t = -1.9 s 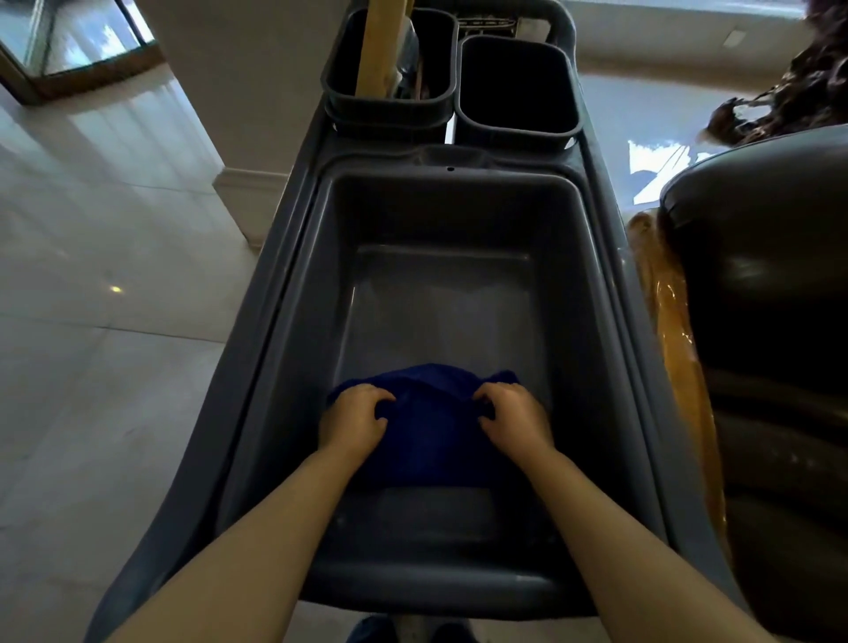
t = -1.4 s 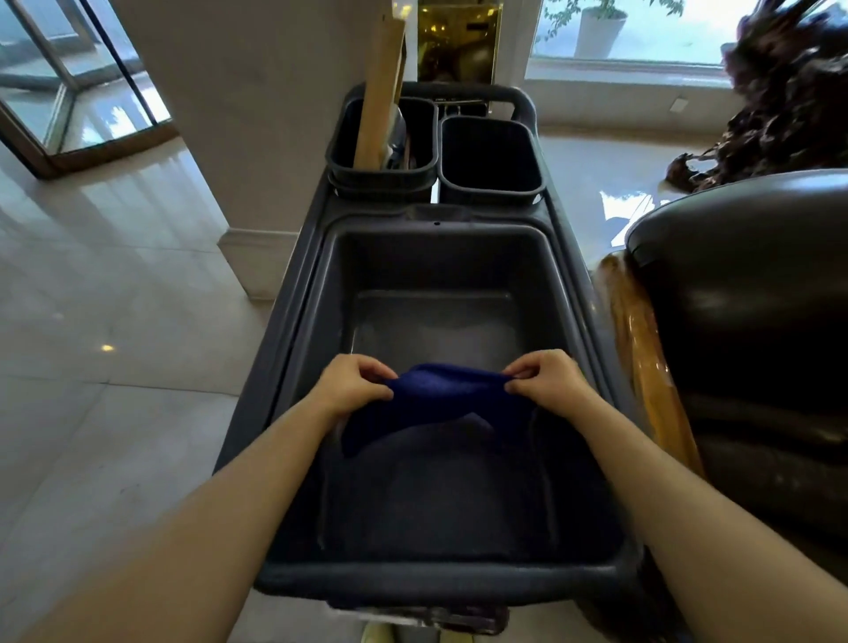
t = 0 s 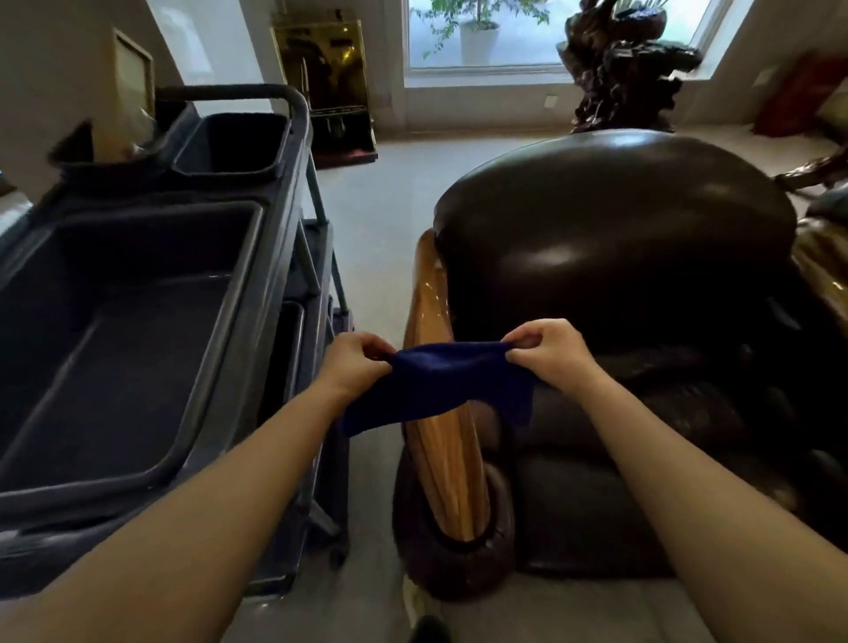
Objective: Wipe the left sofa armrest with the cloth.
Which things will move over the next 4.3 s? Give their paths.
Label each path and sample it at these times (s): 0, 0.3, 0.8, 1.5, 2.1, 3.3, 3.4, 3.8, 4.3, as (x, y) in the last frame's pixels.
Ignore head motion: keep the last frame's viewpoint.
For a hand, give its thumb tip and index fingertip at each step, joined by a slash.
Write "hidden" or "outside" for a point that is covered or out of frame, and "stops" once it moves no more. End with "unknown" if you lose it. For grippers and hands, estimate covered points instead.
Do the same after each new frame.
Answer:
blue cloth: (445, 378) (448, 373) (448, 373) (441, 353) (435, 327) (437, 306) (441, 309) (487, 245) (802, 224)
left hand: (385, 368)/(397, 356) (405, 368)/(412, 359) (412, 360)/(413, 347) (433, 345)/(421, 325) (433, 339)/(430, 315) (425, 307)/(434, 299) (427, 306)/(435, 303) (470, 244)/(475, 237) (753, 199)/(755, 186)
right hand: (503, 354)/(498, 342) (493, 361)/(489, 351) (477, 359)/(478, 345) (441, 338)/(464, 316) (437, 335)/(445, 311) (445, 304)/(439, 299) (449, 302)/(444, 298) (502, 247)/(502, 234) (825, 205)/(813, 192)

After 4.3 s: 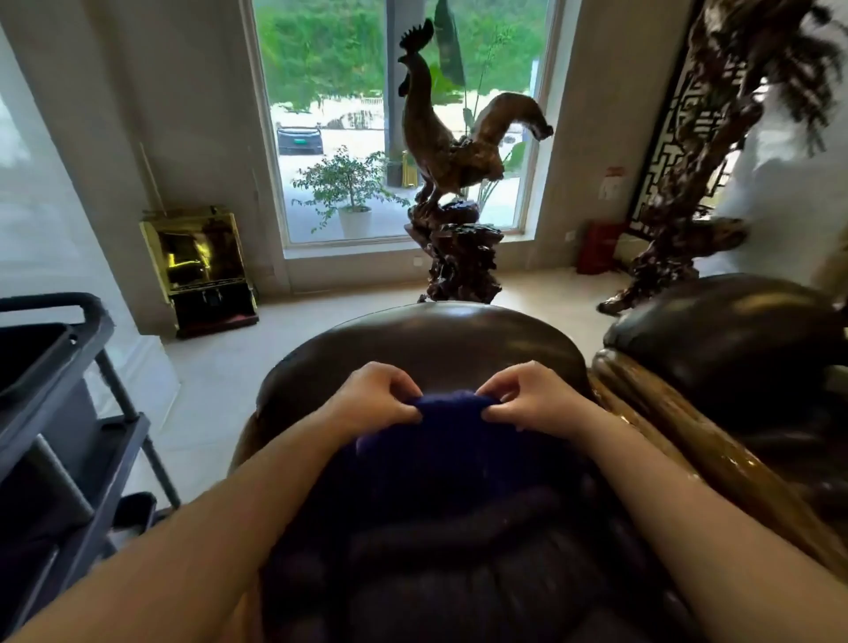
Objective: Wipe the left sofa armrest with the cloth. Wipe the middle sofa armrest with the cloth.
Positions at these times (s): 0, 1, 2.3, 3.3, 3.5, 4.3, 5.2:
blue cloth: (448, 448) outside (696, 467) (650, 422) (645, 424) (623, 399) (611, 392)
left hand: (419, 418)/(423, 403) (821, 465)/(832, 452) (669, 445)/(650, 433) (651, 435)/(636, 416) (646, 439)/(638, 420) (625, 410)/(618, 395) (607, 396)/(603, 379)
right hand: (481, 416)/(470, 404) outside (693, 442)/(689, 424) (657, 424)/(654, 404) (653, 434)/(647, 412) (633, 404)/(624, 391) (619, 399)/(609, 380)

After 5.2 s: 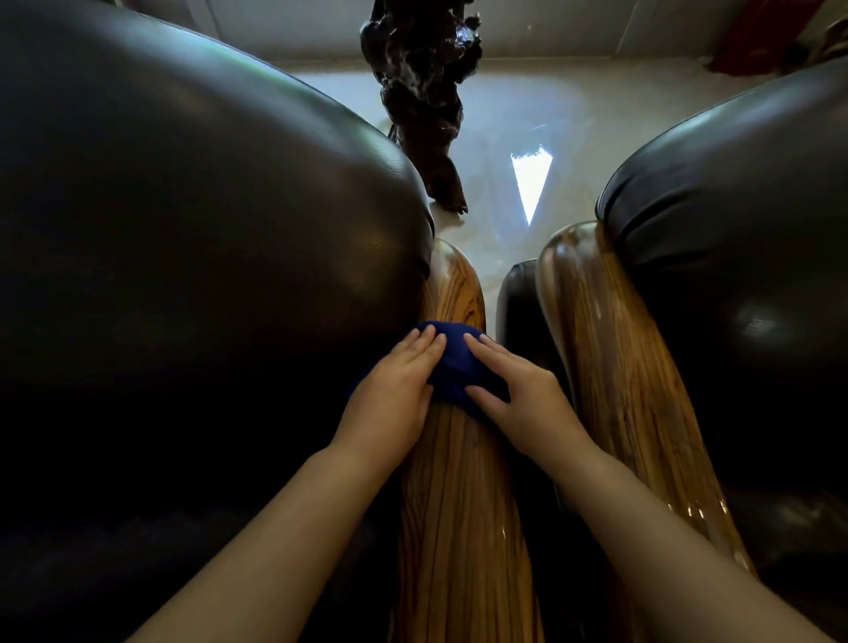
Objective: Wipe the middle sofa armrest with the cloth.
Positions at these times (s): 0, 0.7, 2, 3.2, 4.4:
blue cloth: (448, 365) (457, 366) hidden outside (696, 553)
left hand: (429, 376)/(442, 319) (444, 360)/(441, 314) unknown

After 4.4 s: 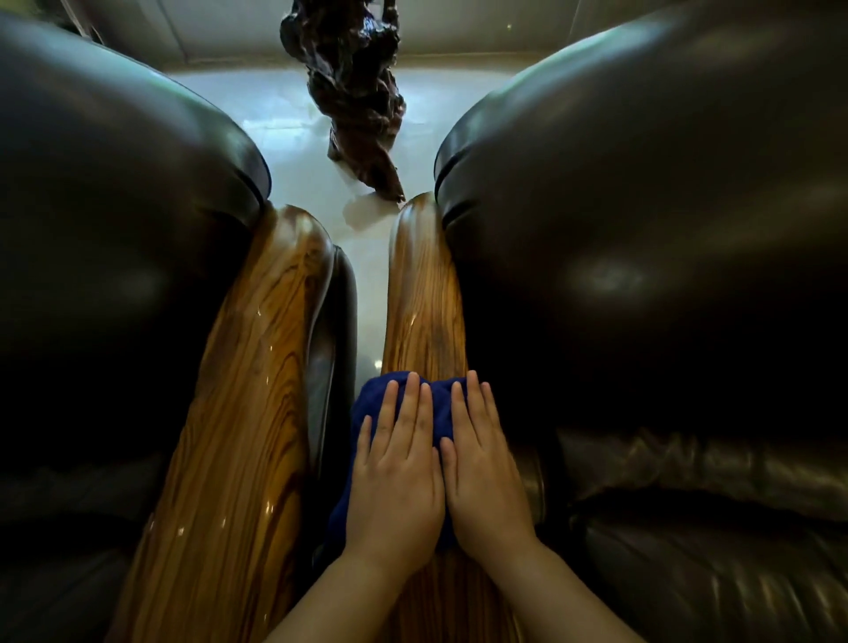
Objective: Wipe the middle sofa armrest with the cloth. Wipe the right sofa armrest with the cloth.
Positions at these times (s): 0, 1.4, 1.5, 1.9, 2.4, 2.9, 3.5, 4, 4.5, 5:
blue cloth: (432, 451) (427, 312) (429, 316) (450, 440) hidden hidden hidden hidden outside outside
left hand: (437, 448)/(427, 392) (427, 329)/(430, 268) (423, 332)/(434, 278) (410, 406)/(427, 381) unknown
right hand: (443, 436)/(461, 382) (447, 314)/(445, 273) (454, 321)/(447, 284) (475, 404)/(462, 377) unknown

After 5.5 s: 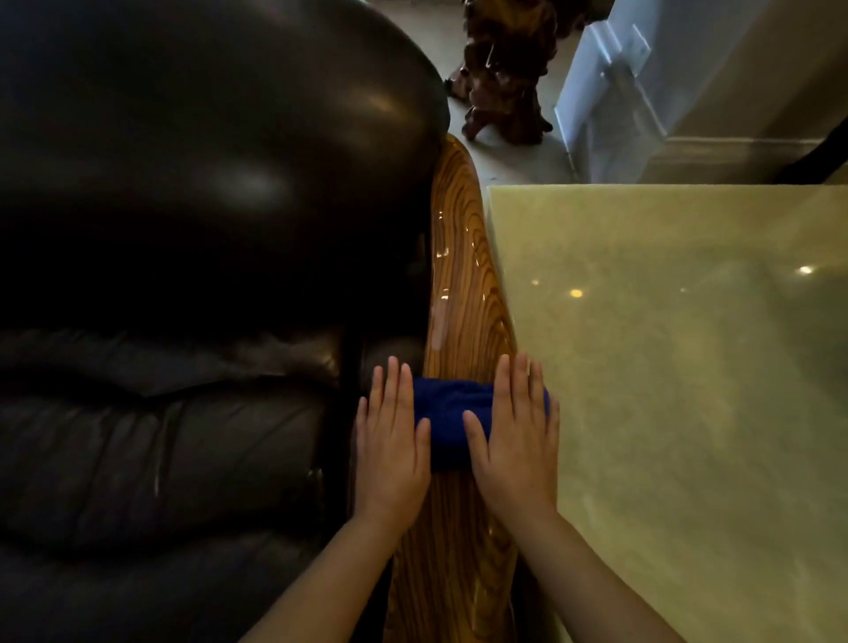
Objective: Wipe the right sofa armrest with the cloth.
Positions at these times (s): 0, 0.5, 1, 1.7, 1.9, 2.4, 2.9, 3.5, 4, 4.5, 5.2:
blue cloth: (453, 423) (454, 344) (460, 308) (460, 232) (461, 213) (459, 211) (462, 245) (487, 109) hidden hidden hidden
left hand: (424, 416)/(404, 366) (445, 323)/(409, 282) (456, 323)/(449, 276) (450, 254)/(453, 203) (453, 231)/(458, 177) (447, 227)/(455, 180) (445, 263)/(460, 232) (423, 95)/(450, 46) unknown
right hand: (470, 408)/(509, 356) (461, 323)/(498, 278) (465, 318)/(483, 273) (464, 254)/(474, 210) (462, 233)/(476, 189) (464, 227)/(477, 190) (486, 257)/(485, 237) (546, 92)/(528, 60) unknown

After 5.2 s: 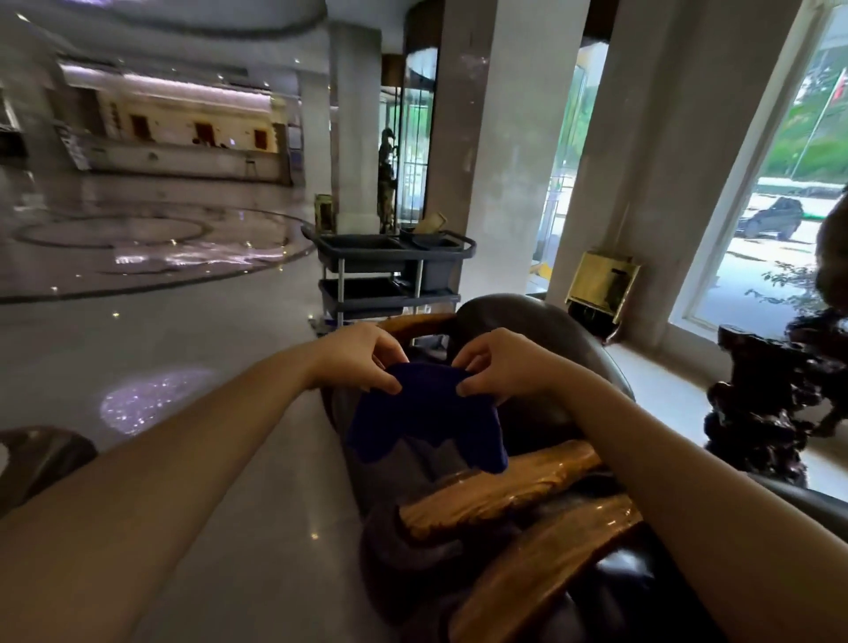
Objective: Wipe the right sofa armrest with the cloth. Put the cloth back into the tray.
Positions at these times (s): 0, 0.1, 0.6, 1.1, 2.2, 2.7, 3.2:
blue cloth: (428, 408) (407, 382) (300, 300) (298, 256) (303, 209) (334, 207) (353, 231)
left hand: (403, 386)/(417, 373) (383, 364)/(396, 352) (283, 288)/(290, 281) (288, 248)/(295, 244) (299, 202)/(302, 200) (330, 202)/(334, 202) (350, 228)/(355, 228)
right hand: (455, 390)/(450, 375) (433, 365)/(426, 352) (316, 290)/(314, 284) (311, 250)/(308, 243) (312, 206)/(313, 204) (339, 205)/(340, 203) (357, 231)/(360, 231)

